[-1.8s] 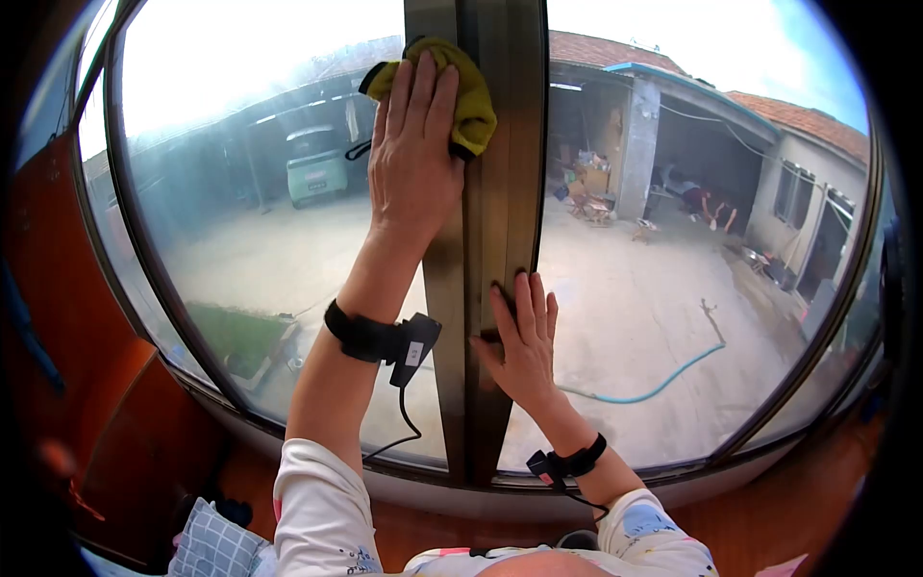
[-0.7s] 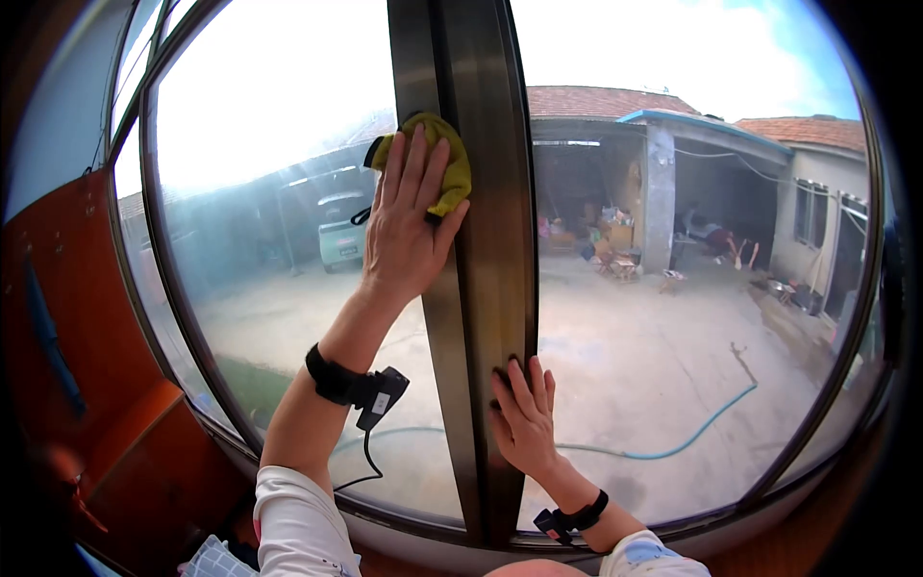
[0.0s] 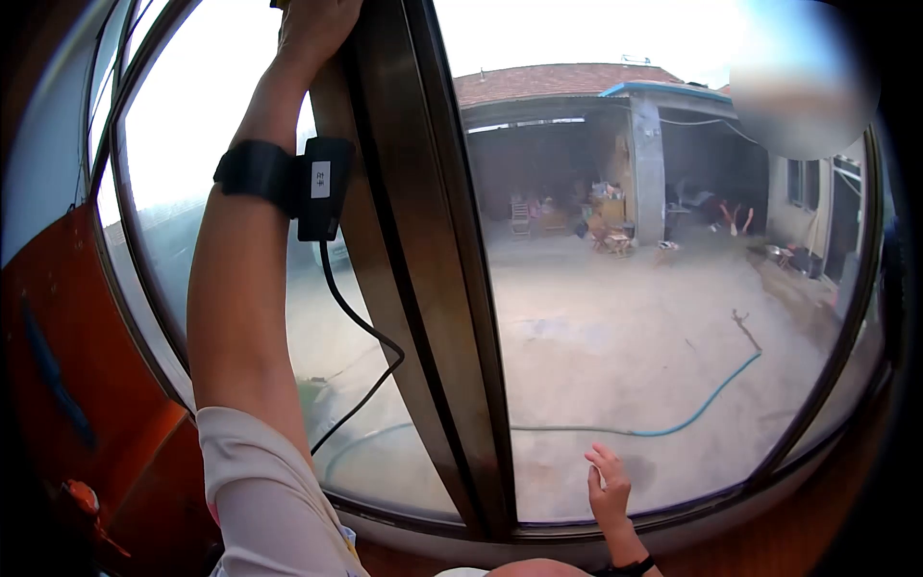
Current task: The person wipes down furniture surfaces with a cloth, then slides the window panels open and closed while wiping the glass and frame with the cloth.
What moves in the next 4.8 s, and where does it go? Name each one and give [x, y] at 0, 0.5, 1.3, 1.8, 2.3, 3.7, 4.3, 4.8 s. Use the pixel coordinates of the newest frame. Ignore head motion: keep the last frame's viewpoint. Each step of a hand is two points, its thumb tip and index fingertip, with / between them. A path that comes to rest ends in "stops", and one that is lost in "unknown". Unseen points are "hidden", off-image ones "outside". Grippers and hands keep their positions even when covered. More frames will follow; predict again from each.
yellow and black cleaning cloth: [283, 3] [440, 416] [475, 464] [408, 374] [451, 472] [462, 460] [469, 484] [487, 543]
left hand: outside [448, 434]/[472, 416] [471, 476]/[500, 459] [441, 389]/[417, 355] [471, 484]/[458, 455] [489, 462]/[460, 443] [486, 490]/[472, 467] [501, 566]/[489, 529]
right hand: [595, 468]/[590, 456] [551, 488]/[541, 480] [562, 509]/[553, 500] [540, 511]/[531, 503] [533, 525]/[523, 516] unknown

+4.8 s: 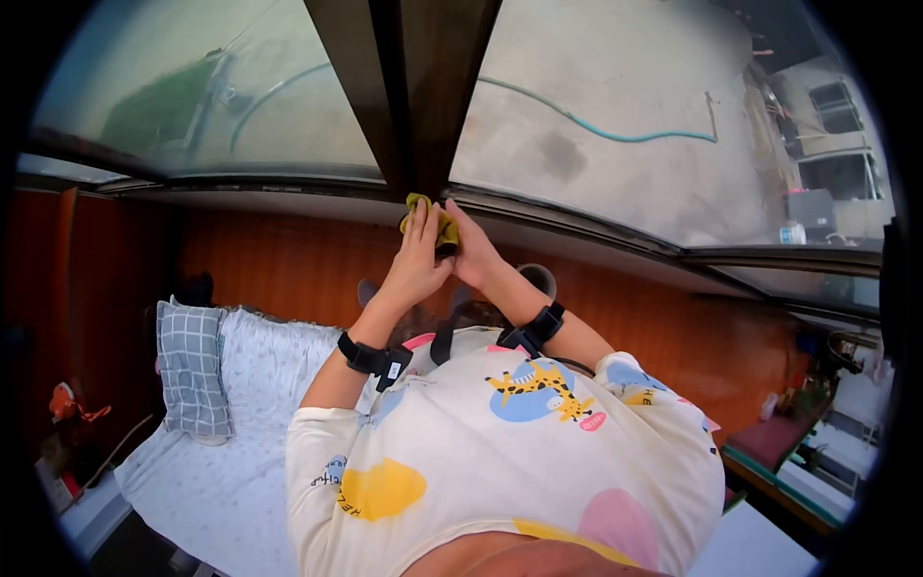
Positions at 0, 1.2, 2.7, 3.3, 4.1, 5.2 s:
yellow and black cleaning cloth: [430, 225] [412, 177] [390, 164] [404, 190] [423, 207] [265, 55]
left hand: [448, 261]/[434, 205] [274, 226]/[286, 201] [243, 230]/[264, 214] [241, 237]/[259, 222] [242, 231]/[260, 218] [173, 213]/[188, 198]
right hand: [450, 204]/[424, 208] [447, 172]/[431, 152] [403, 166]/[420, 163] [420, 195]/[419, 189] [417, 207]/[434, 205] [240, 69]/[292, 38]

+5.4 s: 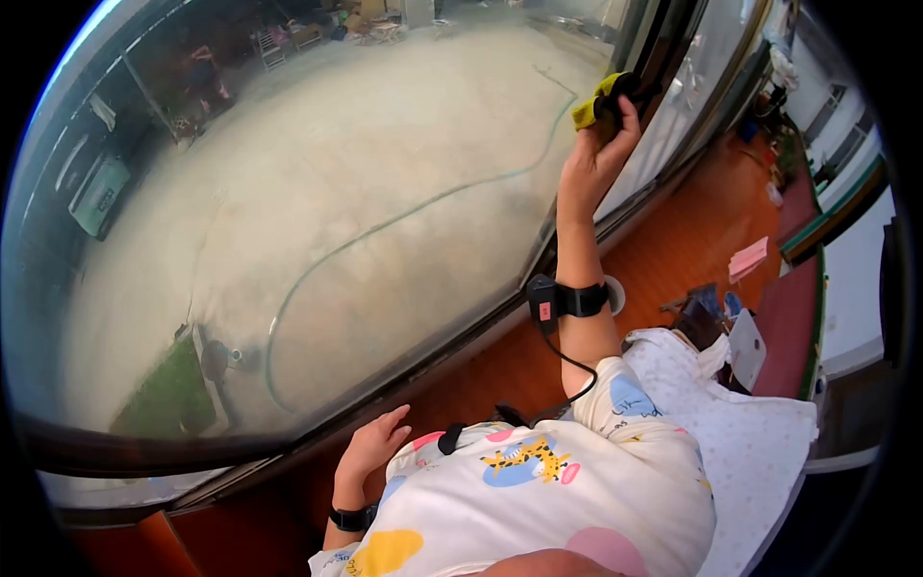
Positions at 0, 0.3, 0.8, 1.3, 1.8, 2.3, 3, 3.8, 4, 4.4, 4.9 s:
yellow and black cleaning cloth: [604, 102] [558, 220] [628, 31] hidden hidden hidden hidden hidden hidden hidden hidden
left hand: [409, 430]/[408, 407] [419, 428]/[413, 406] [185, 467]/[151, 465] [131, 433]/[93, 441] [82, 461]/[63, 475] [77, 464]/[59, 470] [77, 462]/[65, 467] stops
right hand: [591, 123]/[610, 105] [537, 231]/[563, 213] [606, 59]/[631, 24] unknown

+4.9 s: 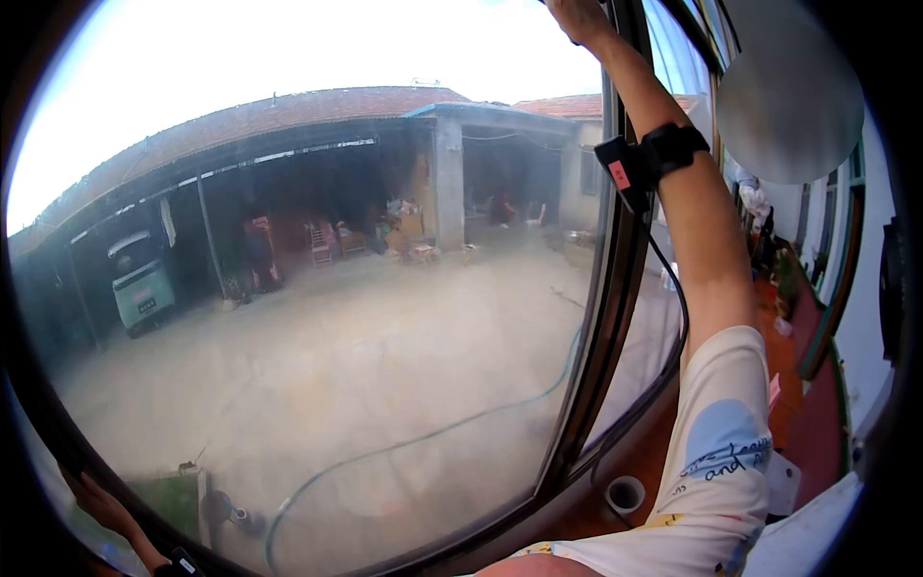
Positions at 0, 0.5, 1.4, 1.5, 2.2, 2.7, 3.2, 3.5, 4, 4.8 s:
yellow and black cleaning cloth: hidden hidden hidden hidden hidden [280, 551] [179, 508] [106, 454] [115, 34] [155, 130]
right hand: outside [580, 140]/[582, 103] unknown

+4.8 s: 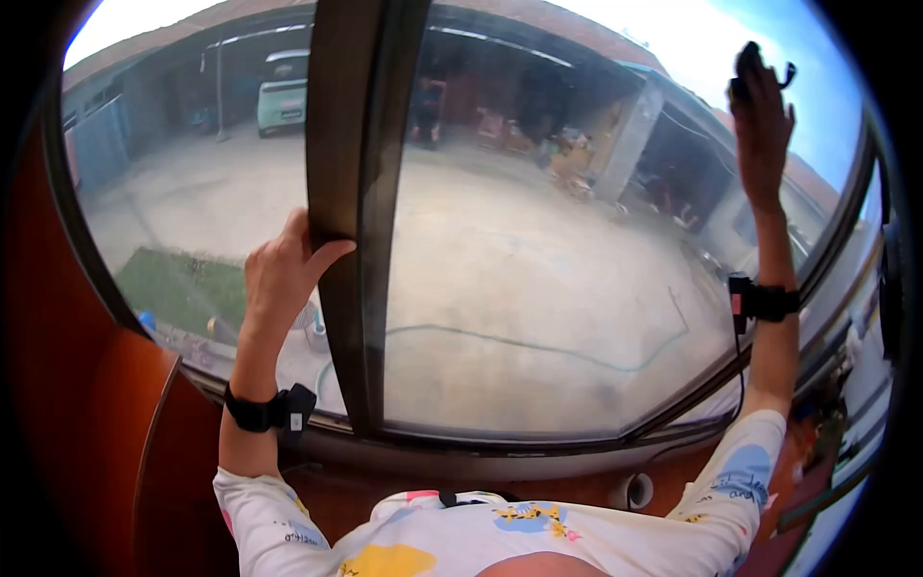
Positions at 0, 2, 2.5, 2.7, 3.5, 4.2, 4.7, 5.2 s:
yellow and black cleaning cloth: [747, 78] [355, 391] [578, 382] [680, 361] [437, 424] [485, 431] [599, 433] [427, 430]
left hand: [350, 243]/[315, 230] [329, 253]/[280, 209] [298, 230]/[242, 204] [305, 230]/[253, 202] [311, 237]/[257, 205] [291, 249]/[239, 219] [293, 244]/[235, 218] [306, 266]/[251, 236]
right hand: [736, 105]/[741, 74] [377, 407]/[361, 398] [574, 390]/[563, 382] [659, 372]/[674, 363] [456, 421]/[445, 417] [515, 425]/[503, 419] [613, 427]/[604, 424] [430, 419]/[420, 414]

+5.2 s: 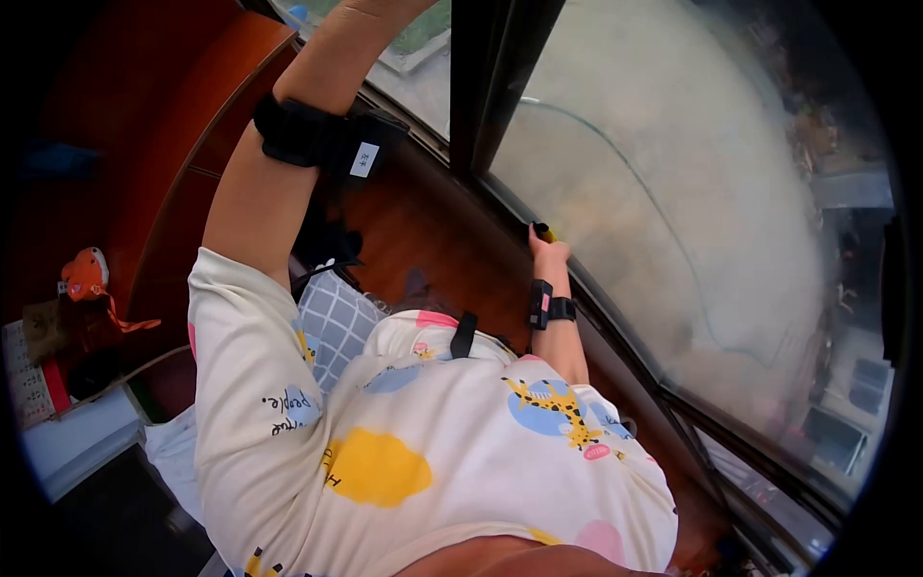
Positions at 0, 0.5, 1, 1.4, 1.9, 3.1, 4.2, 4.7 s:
yellow and black cleaning cloth: [544, 232] [722, 8] hidden hidden [525, 65] [473, 170] [756, 467] [754, 472]
dark-framed sliding glass window panel: [721, 209] [721, 209] [721, 209] [721, 209] [721, 209] [721, 209] [840, 241] [845, 319]
left hand: outside outside outside [316, 2]/outside [304, 69]/[297, 50] [247, 285]/[241, 278] outside outside
right hand: [556, 224]/[549, 211] [726, 9]/outside unknown

